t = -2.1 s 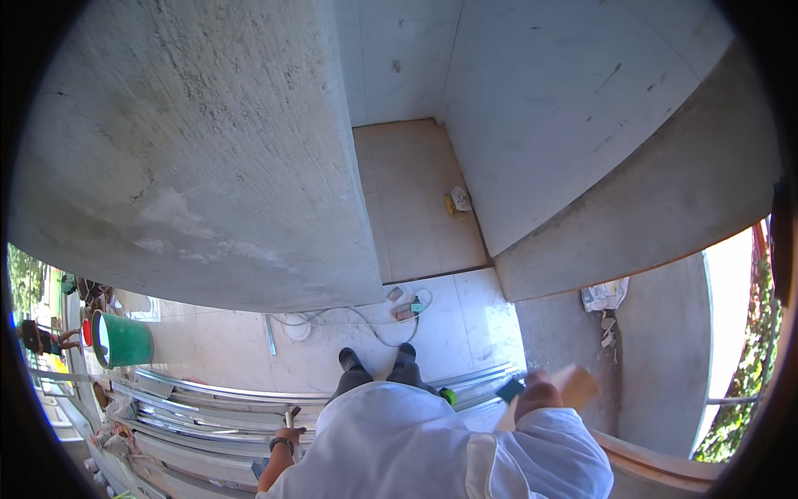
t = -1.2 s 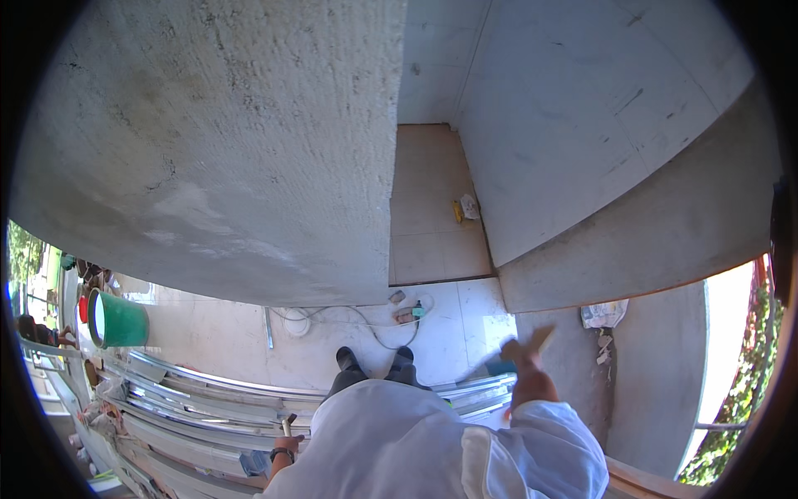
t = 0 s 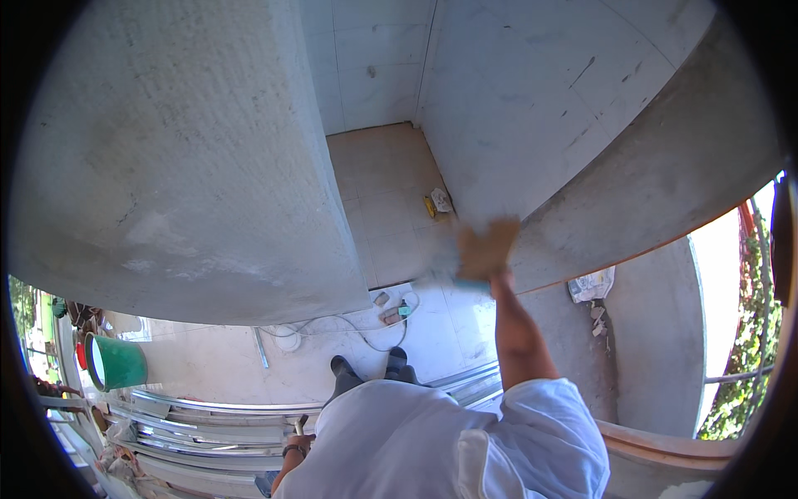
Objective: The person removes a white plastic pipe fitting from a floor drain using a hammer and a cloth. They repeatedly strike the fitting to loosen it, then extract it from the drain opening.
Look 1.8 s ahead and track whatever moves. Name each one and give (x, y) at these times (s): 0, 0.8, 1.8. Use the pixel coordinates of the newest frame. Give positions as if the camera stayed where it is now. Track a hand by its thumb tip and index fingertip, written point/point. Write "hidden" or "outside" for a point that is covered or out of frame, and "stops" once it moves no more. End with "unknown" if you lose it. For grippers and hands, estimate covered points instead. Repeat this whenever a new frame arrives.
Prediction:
hammer with pale handle: (301, 430) (325, 339) (433, 312)
white pipe-handled chisel: hidden (300, 352) (392, 338)
flattened cardboard box: (484, 252) (472, 456) (473, 438)
left hand: (313, 434)/(307, 443) (329, 352)/(314, 348) (436, 325)/(420, 319)
right hand: (496, 265)/(508, 260) (471, 476)/(473, 476) (497, 441)/(498, 443)

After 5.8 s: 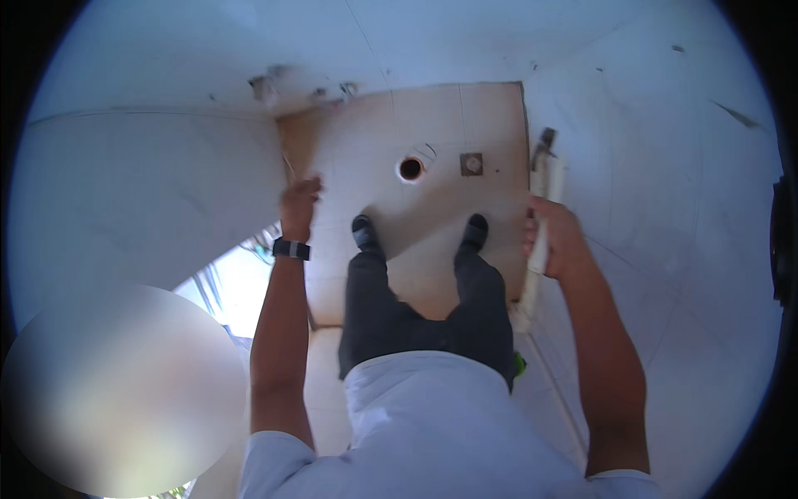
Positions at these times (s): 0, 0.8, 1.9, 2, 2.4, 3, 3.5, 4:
hammer with pale handle: (540, 200) (425, 147) (434, 146) (433, 146) (438, 140) (435, 143) (440, 147) (441, 156)
white pipe-handled chisel: (555, 187) (403, 159) (404, 165) (404, 164) (403, 163) (401, 162) (406, 162) (414, 165)
left hand: (333, 189)/(329, 180) (407, 156)/(415, 156) (406, 169)/(406, 175) (405, 169)/(406, 175) (404, 169)/(405, 174) (401, 167)/(406, 173) (409, 169)/(410, 174) (415, 170)/(413, 176)
right hand: (532, 197)/(535, 215) (418, 159)/(433, 155) (438, 156)/(450, 153) (437, 155)/(450, 152) (439, 151)/(451, 149) (439, 150)/(450, 148) (447, 156)/(458, 153) (445, 166)/(455, 165)

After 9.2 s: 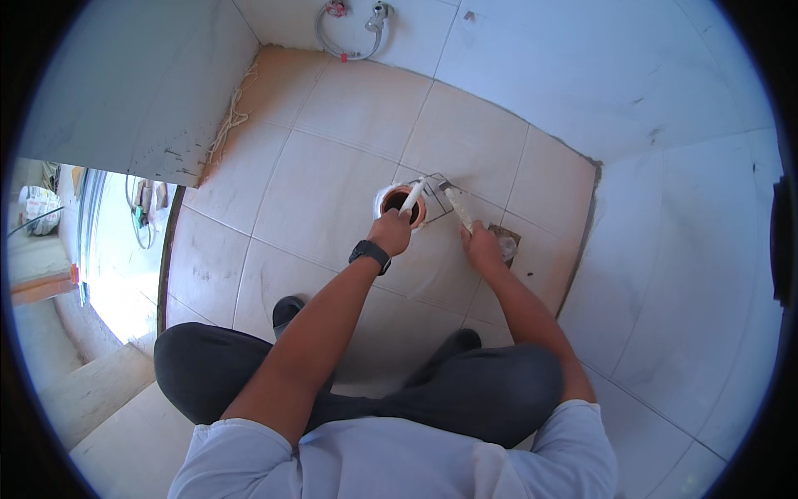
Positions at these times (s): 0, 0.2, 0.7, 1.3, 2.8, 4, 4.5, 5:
hammer with pale handle: (460, 210) (462, 200) (454, 203) (449, 202) (469, 223) (469, 222) (509, 209) (444, 192)
white pipe-handled chisel: (410, 202) (409, 202) (406, 197) (406, 196) (421, 208) (417, 203) (424, 205) (425, 208)
left hand: (409, 211)/(399, 221) (408, 210)/(399, 221) (406, 206)/(398, 217) (403, 207)/(393, 217) (419, 217)/(406, 225) (414, 213)/(403, 224) (424, 218)/(413, 228) (432, 216)/(424, 230)
right hand: (460, 225)/(473, 231) (461, 223)/(473, 230) (457, 221)/(471, 227) (453, 220)/(467, 224) (468, 245)/(480, 250) (467, 240)/(478, 249) (498, 221)/(509, 232) (457, 206)/(476, 208)

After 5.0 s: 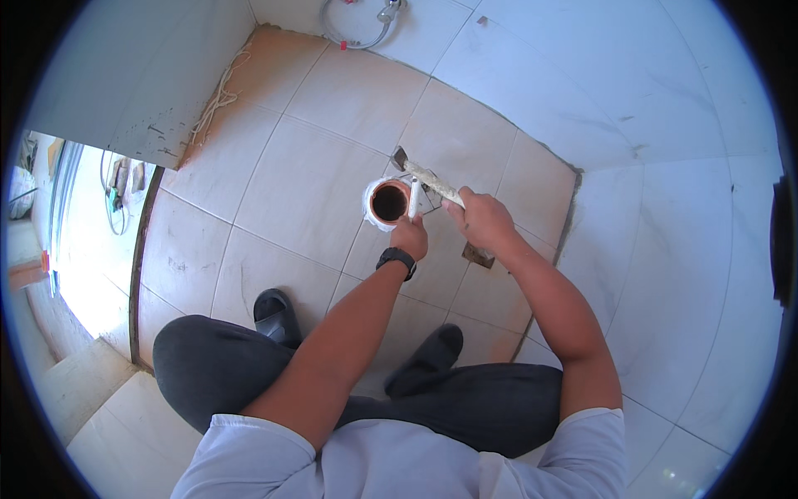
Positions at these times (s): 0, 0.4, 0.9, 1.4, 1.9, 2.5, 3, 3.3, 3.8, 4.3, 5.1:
hammer with pale handle: (443, 188) (441, 191) (440, 188) (467, 169) (519, 197) (518, 242) (520, 230) stops
white pipe-handled chisel: (414, 203) (412, 207) (412, 205) (411, 207) (460, 261) (441, 288) stops
white cloth: hidden hidden hidden hidden hidden (196, 429) (249, 410) (260, 397) (295, 356) (398, 237) (390, 210)
left hand: (420, 212)/(410, 225) (419, 211)/(410, 225) (417, 211)/(407, 224) (417, 207)/(422, 227) (449, 269)/(451, 258) (204, 116)/(209, 95) (249, 409)/(247, 419) (223, 426)/(220, 428) (135, 226)/(127, 211) (376, 157)/(383, 131) (355, 184)/(364, 171)
right hand: (451, 203)/(468, 206) (443, 204)/(461, 204) (445, 198)/(463, 202) (472, 186)/(486, 196) (521, 214)/(527, 216) (502, 199)/(512, 192) (514, 195)/(518, 193) (474, 186)/(484, 183) (422, 157)/(433, 156) (404, 166)/(387, 166) (400, 212)/(409, 202)

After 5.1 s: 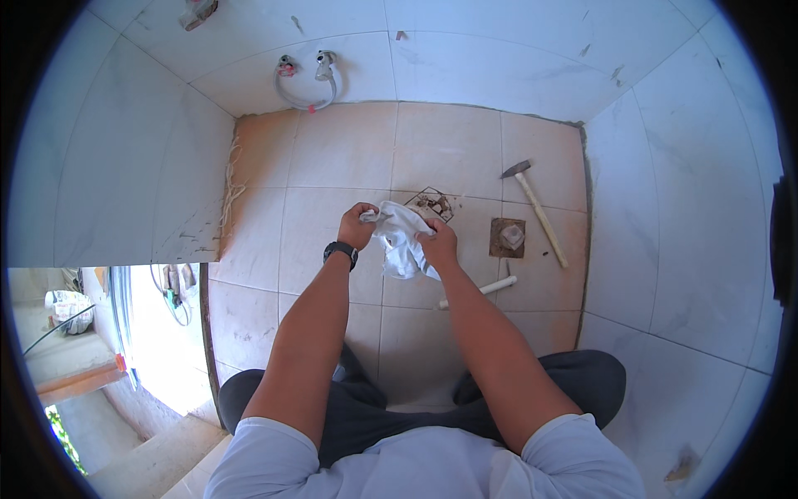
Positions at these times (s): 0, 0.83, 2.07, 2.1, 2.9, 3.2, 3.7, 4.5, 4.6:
hammer with pale handle: (537, 208) (537, 208) (537, 208) (537, 208) (537, 208) (537, 208) (537, 208) (539, 193) (541, 191)
white pipe-handled chisel: (484, 291) (484, 291) (484, 291) (484, 291) (484, 291) (484, 291) (484, 291) (424, 229) (419, 224)
white cloth: (401, 238) (403, 261) (400, 242) (401, 243) (402, 237) (390, 230) stops
left hand: (370, 225)/(374, 211) (361, 237)/(362, 227) (382, 211)/(374, 202) (384, 209)/(376, 200) (393, 207)/(385, 198) (418, 237)/(412, 214) (449, 250)/(433, 217) (428, 241)/(418, 244) (424, 234)/(415, 239)
right hand: (418, 235)/(424, 223) (426, 254)/(422, 249) (424, 238)/(436, 243) (424, 238)/(436, 243) (430, 232)/(434, 227) (420, 240)/(422, 235) (538, 189)/(543, 185) (547, 209)/(553, 207) (547, 207)/(555, 206)

